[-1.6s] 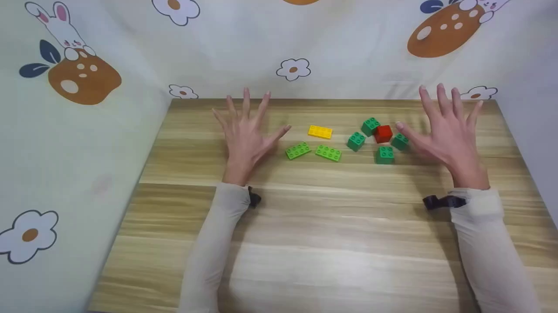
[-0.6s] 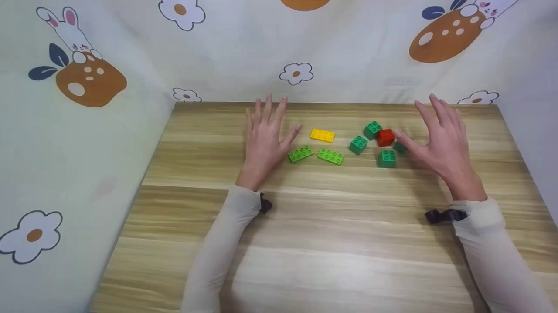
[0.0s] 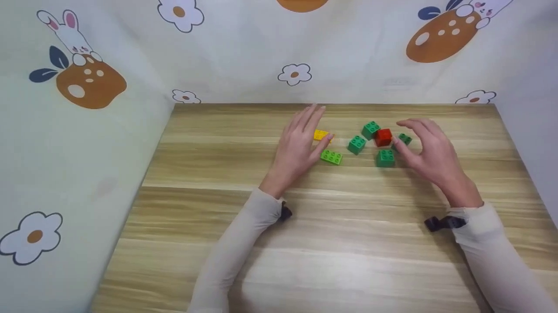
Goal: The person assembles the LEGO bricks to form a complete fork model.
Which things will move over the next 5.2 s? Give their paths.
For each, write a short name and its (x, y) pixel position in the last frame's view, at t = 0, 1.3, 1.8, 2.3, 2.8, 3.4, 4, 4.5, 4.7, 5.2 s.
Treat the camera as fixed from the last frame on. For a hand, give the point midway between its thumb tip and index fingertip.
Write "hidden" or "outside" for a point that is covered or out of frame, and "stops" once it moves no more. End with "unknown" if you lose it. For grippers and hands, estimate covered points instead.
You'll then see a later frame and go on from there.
green 2x2 brick: (357, 144) (357, 144) (357, 146) (357, 146) (347, 158) (343, 169) stops
green 2x2 brick: (385, 157) (385, 157) (386, 157) (386, 157) (384, 156) (378, 150) (369, 145) (354, 153) (352, 156) (350, 161)
left hand: (325, 124) (357, 140) (354, 141) (355, 146) (345, 160) (339, 172) stops
right hand: (392, 135) (377, 159) (376, 161) (376, 162) (375, 160) (369, 153) (358, 148) (346, 159) (344, 161) (342, 166)

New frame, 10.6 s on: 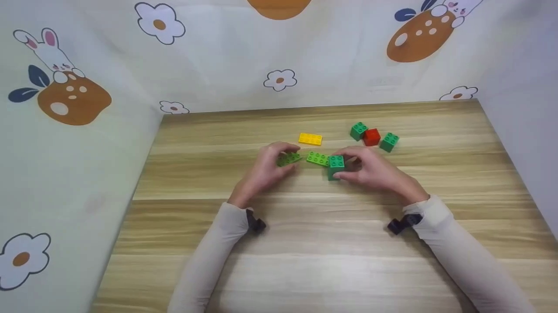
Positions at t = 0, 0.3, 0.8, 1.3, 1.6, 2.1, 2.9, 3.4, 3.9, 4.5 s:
green 2x2 brick: (335, 173) (334, 172) (333, 157) (332, 143) (330, 140) stops
green 2x2 brick: (337, 163) (337, 160) (338, 144) (335, 131) (333, 129) stops
left hand: (295, 160) (284, 163) stops
right hand: (329, 170) (330, 166) (330, 150) (329, 136) (327, 133) (327, 131) (336, 134) (337, 150) (327, 159) (319, 164)

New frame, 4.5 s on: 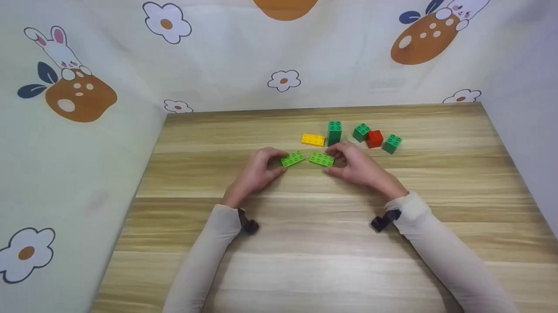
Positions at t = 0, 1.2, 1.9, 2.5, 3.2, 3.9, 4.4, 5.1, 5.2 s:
green 2x2 brick: (391, 143) (391, 143) (391, 143) (391, 143) (391, 143) (392, 143) (393, 137) (388, 130) (385, 130)
lime green 2x4 plate: (292, 159) (309, 174) stops
lime green 2x4 plate: (322, 159) (335, 174) stops
left hand: (283, 165) (298, 177) stops
right hand: (322, 165) (336, 177) (335, 179) (340, 170) (378, 139) (389, 145) (389, 141) (383, 131) (381, 132)

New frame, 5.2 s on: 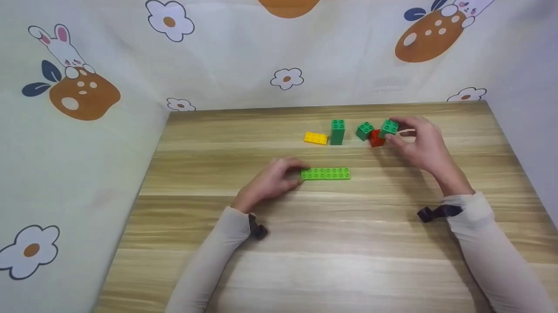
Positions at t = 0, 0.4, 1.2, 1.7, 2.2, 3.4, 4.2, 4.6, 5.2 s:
green 2x2 brick: (389, 129) (372, 138) (350, 164) (347, 168) stops
right hand: (384, 130) (370, 141) (348, 168) (345, 172) (343, 173) stops

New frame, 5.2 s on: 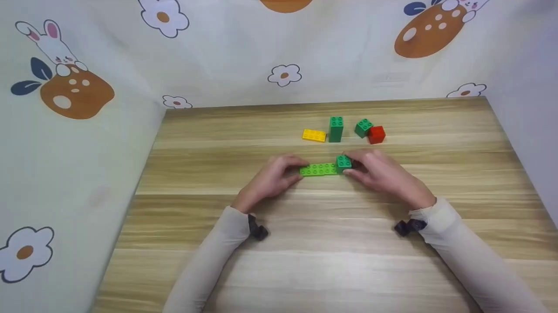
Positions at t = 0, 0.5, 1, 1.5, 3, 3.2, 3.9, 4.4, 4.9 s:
red 2x2 brick: (376, 135) (376, 135) (376, 135) (376, 135) (376, 137) (375, 138) (371, 140) (358, 142) (349, 144)
right hand: (339, 169) (339, 170) (340, 171) (341, 165) (376, 138) (375, 139) (370, 140) (358, 143) (349, 146)

